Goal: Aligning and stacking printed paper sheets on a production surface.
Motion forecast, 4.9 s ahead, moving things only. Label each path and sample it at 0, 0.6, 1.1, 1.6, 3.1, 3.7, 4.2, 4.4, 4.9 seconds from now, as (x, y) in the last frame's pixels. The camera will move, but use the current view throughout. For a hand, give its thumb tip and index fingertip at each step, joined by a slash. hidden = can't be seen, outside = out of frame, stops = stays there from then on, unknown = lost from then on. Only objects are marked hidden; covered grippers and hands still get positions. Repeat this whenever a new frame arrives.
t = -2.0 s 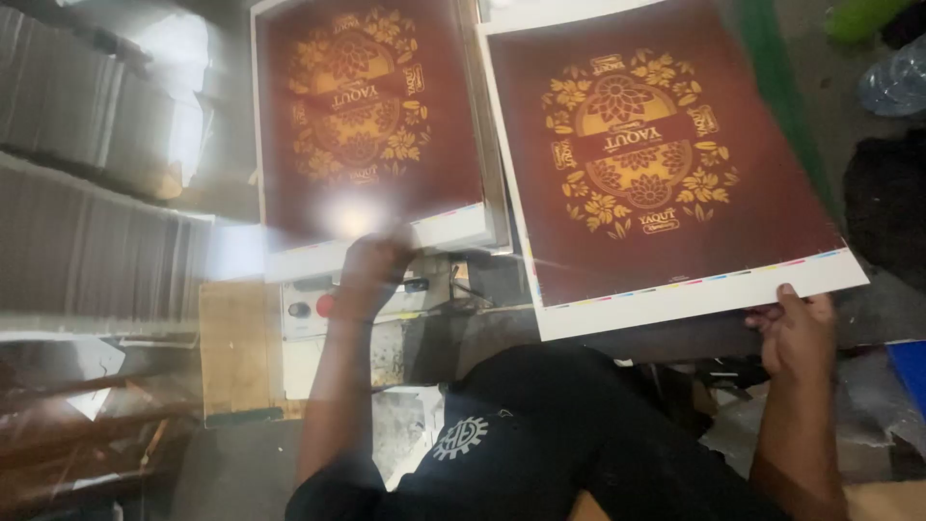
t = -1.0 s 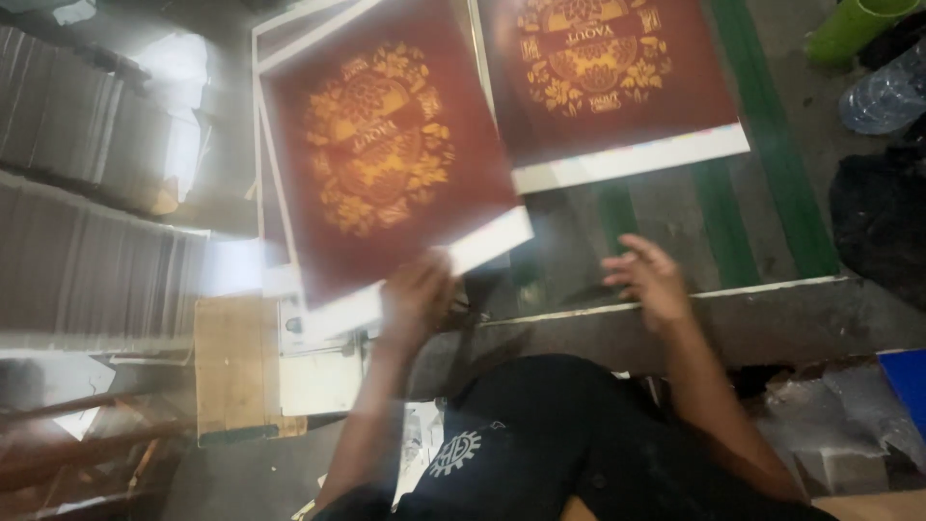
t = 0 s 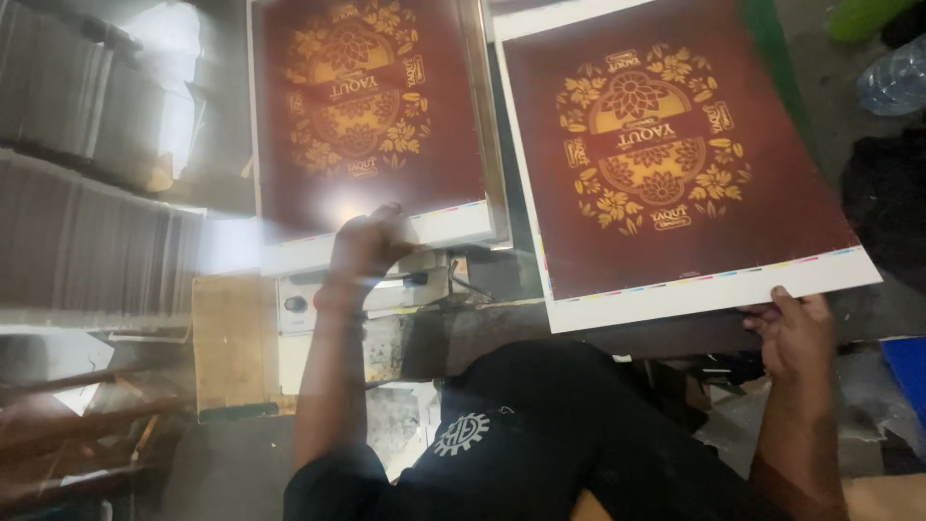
maroon and gold printed sheet: (648, 142) (617, 81) (632, 13) (632, 13) hidden hidden hidden hidden hidden
maroon and gold printed sheet: (356, 93) (351, 91) (407, 130) (526, 135) (606, 38) (606, 38) hidden hidden hidden
maroon and gold printed sheet: hidden hidden (271, 145) (271, 145) (411, 127) (557, 126) (634, 138) (635, 146) (613, 73)
maroon and gold printed sheet: hidden hidden hidden hidden (274, 163) (274, 163) (352, 88) (352, 88) (367, 103)
left hand: (417, 247)/(397, 209) (365, 214)/(367, 207) (522, 274)/(515, 269) (444, 235)/(441, 228) (517, 267)/(510, 260) (444, 256)/(419, 208) (408, 232)/(402, 231) (385, 218)/(387, 207) (432, 242)/(431, 233)
right hand: (776, 288)/(780, 269) (715, 213)/(716, 205) (571, 269)/(569, 241) (678, 251)/(671, 245) (594, 261)/(595, 241) (702, 266)/(700, 253) (763, 294)/(763, 278) (761, 293)/(762, 279) (722, 213)/(719, 207)

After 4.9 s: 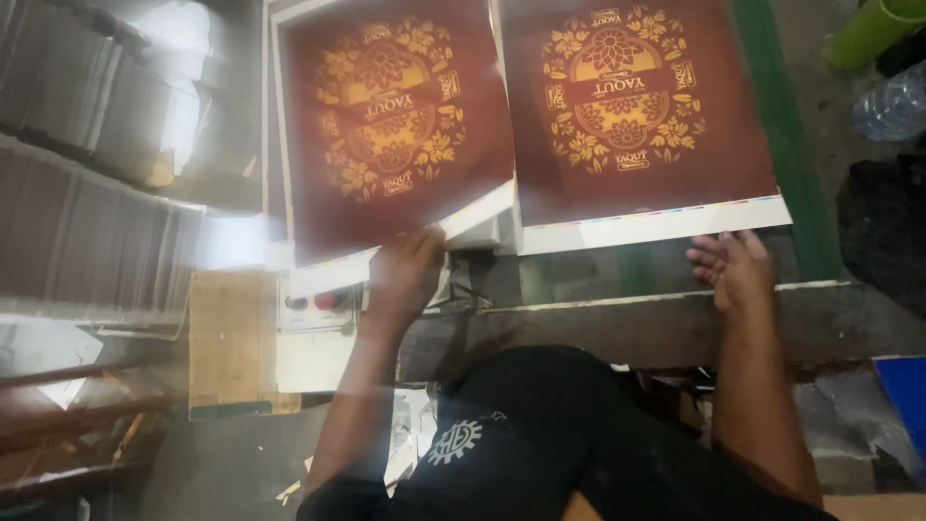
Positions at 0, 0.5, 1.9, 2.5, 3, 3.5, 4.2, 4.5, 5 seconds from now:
maroon and gold printed sheet: (622, 90) (622, 37) hidden hidden hidden hidden hidden hidden hidden
maroon and gold printed sheet: (388, 110) (452, 138) (634, 131) (625, 39) (625, 39) (625, 39) hidden hidden hidden
maroon and gold printed sheet: hidden (299, 141) (389, 114) (411, 129) (505, 146) (625, 155) (625, 124) (615, 73) outside
maroon and gold printed sheet: hidden hidden hidden (328, 110) (328, 110) (328, 110) (353, 106) (337, 106) (321, 115)
left hand: (440, 248)/(439, 238) (562, 290)/(558, 277) (440, 235)/(443, 225) (525, 274)/(520, 266) (493, 246)/(498, 243) (456, 246)/(437, 202) (427, 251)/(421, 220) (425, 231)/(427, 223) (473, 249)/(469, 239)
right hand: (725, 231)/(722, 225) (576, 268)/(567, 270) (745, 272)/(749, 259) (606, 271)/(608, 249) (673, 263)/(674, 246) (776, 292)/(780, 281) (760, 254)/(765, 240) (742, 181)/(744, 170) (633, 210)/(634, 195)

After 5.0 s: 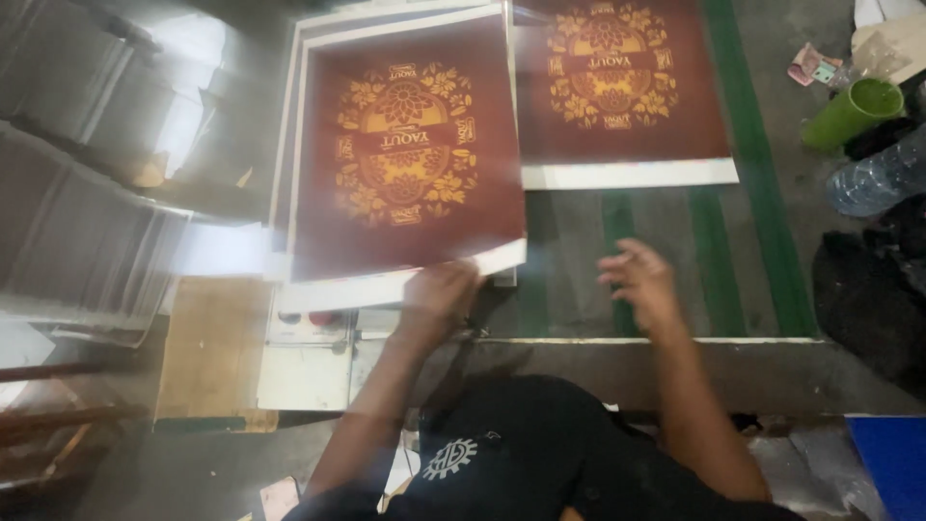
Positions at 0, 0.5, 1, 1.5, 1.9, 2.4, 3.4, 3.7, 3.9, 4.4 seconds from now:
maroon and gold printed sheet: (407, 145) (493, 181) (631, 198) (624, 159) (638, 81) (638, 81) hidden hidden hidden hidden
maroon and gold printed sheet: hidden (328, 136) (328, 136) (385, 132) (401, 134) (481, 179) (631, 175) (626, 129) (631, 98) (631, 98)
maroon and gold printed sheet: hidden hidden hidden hidden hidden (320, 150) (394, 129) (394, 132) (410, 153) (490, 184)
left hand: (477, 280)/(474, 271) (508, 283)/(509, 278) (447, 281)/(434, 239) (417, 243)/(417, 241) (427, 248)/(427, 240) (551, 323)/(545, 310) (432, 241)/(433, 240) (433, 248)/(434, 245) (476, 277)/(469, 282) (546, 301)/(537, 289)
right hand: (622, 255)/(622, 242) (629, 299)/(627, 296) (761, 338)/(764, 324) (722, 274)/(724, 262) (703, 233)/(706, 231) (601, 297)/(596, 296) (737, 306)/(742, 294) (714, 253)/(714, 245) (670, 280)/(675, 266) (623, 292)/(619, 287)

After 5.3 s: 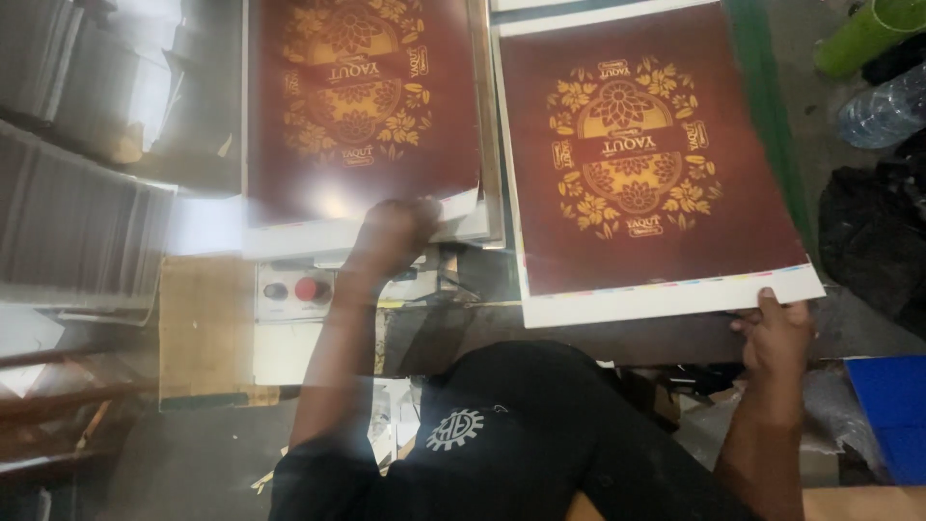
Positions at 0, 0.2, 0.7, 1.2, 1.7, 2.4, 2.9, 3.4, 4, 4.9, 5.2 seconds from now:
maroon and gold printed sheet: (631, 148) (625, 124) (631, 34) (631, 34) hidden hidden hidden hidden hidden hidden hidden
maroon and gold printed sheet: (356, 78) (361, 81) (389, 104) (482, 129) (633, 138) (615, 108) (605, 47) outside outside hidden hidden
maroon and gold printed sheet: hidden hidden hidden (300, 89) (300, 89) (356, 80) (353, 77) (417, 100) (591, 112) (650, 59) outside
maroon and gold printed sheet: hidden hidden hidden hidden hidden hidden hidden (268, 113) (268, 113) (383, 71) (421, 99)
left hand: (436, 222)/(430, 219) (421, 207)/(426, 202) (485, 243)/(474, 245) (507, 237)/(497, 239) (451, 239)/(435, 196) (415, 198)/(412, 199) (412, 206)/(412, 206) (525, 257)/(512, 254) (447, 228)/(425, 188) (399, 190)/(399, 192) (465, 241)/(464, 243)
right hand: (764, 289)/(769, 275) (739, 258)/(741, 245) (646, 251)/(646, 238) (638, 257)/(632, 246) (765, 288)/(768, 271) (728, 245)/(726, 233) (707, 169)/(700, 168) (558, 266)/(550, 237) (714, 257)/(720, 241) (721, 197)/(722, 189) (637, 242)/(640, 225)

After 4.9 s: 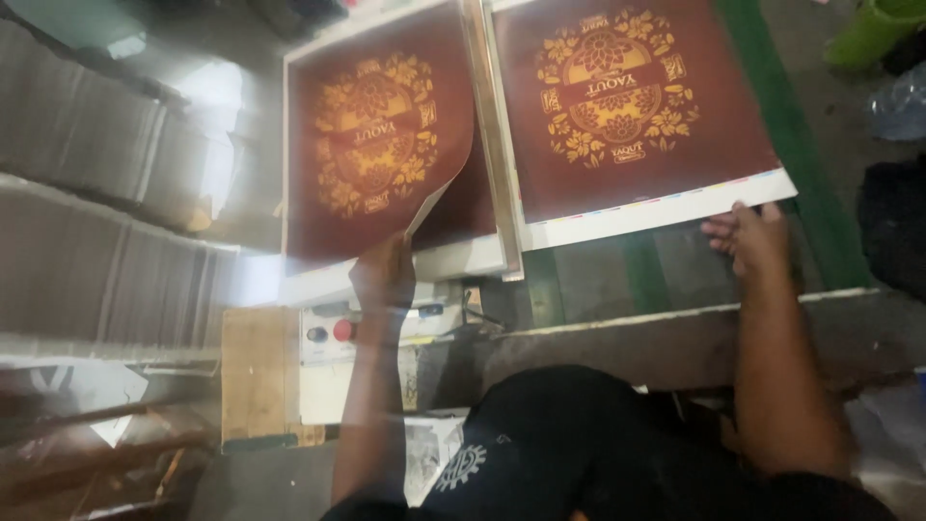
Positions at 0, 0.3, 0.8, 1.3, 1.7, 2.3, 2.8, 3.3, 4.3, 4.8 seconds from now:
maroon and gold printed sheet: (615, 90) (617, 31) (617, 31) (617, 31) hidden hidden hidden hidden hidden hidden
maroon and gold printed sheet: (376, 136) (403, 158) (497, 173) (658, 158) (640, 149) (635, 54) (635, 54) (635, 54) hidden hidden
maroon and gold printed sheet: hidden hidden (370, 141) (370, 141) (408, 134) (470, 162) (526, 177) (648, 160) (629, 74) (629, 74)
maroon and gold printed sheet: hidden hidden hidden hidden hidden hidden (386, 144) (386, 144) (384, 140) (453, 138)
left hand: (405, 236)/(406, 238) (469, 276)/(469, 278) (511, 284)/(511, 282) (456, 277)/(438, 236) (413, 235)/(415, 229) (498, 285)/(488, 286) (542, 286)/(538, 277) (462, 272)/(443, 228) (409, 244)/(407, 239) (563, 278)/(544, 267)
right hand: (737, 203)/(737, 194) (653, 258)/(656, 240) (647, 278)/(640, 271) (805, 296)/(809, 282) (756, 285)/(758, 270) (663, 256)/(663, 240) (645, 277)/(640, 272) (799, 288)/(798, 277) (732, 250)/(745, 233) (575, 284)/(560, 263)

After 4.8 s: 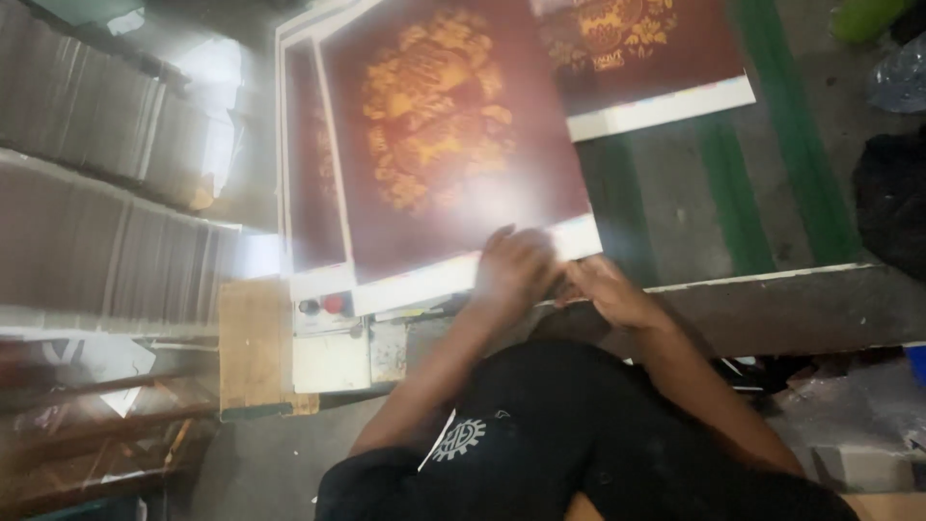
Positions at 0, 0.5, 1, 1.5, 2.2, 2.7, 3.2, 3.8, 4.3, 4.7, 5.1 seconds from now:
maroon and gold printed sheet: (440, 116) (581, 111) (629, 141) (614, 72) (633, 31) hidden hidden hidden hidden hidden hidden
maroon and gold printed sheet: (313, 152) (313, 152) (363, 113) (368, 122) (483, 142) (638, 147) (622, 130) (599, 46) (599, 46) (599, 46) hidden
maroon and gold printed sheet: hidden hidden hidden hidden (322, 129) (322, 129) (360, 110) (408, 144) (488, 150) (614, 140) (649, 144)
maroon and gold printed sheet: hidden hidden hidden hidden hidden hidden hidden (328, 115) (328, 115) (328, 115) (348, 107)
left hand: (559, 262)/(540, 250) (483, 254)/(469, 231) (432, 243)/(433, 224) (429, 232)/(428, 231) (512, 249)/(513, 244) (464, 250)/(446, 210) (410, 212)/(412, 204) (523, 271)/(510, 267) (502, 250)/(504, 247) (454, 252)/(437, 211) (414, 225)/(418, 208)
right hand: (573, 268)/(558, 247) (739, 249)/(742, 232) (791, 278)/(793, 260) (749, 207)/(759, 198) (665, 246)/(664, 230) (812, 277)/(817, 257) (776, 263)/(782, 249) (635, 262)/(631, 243) (654, 254)/(651, 246) (789, 263)/(793, 248) (814, 280)/(818, 266)

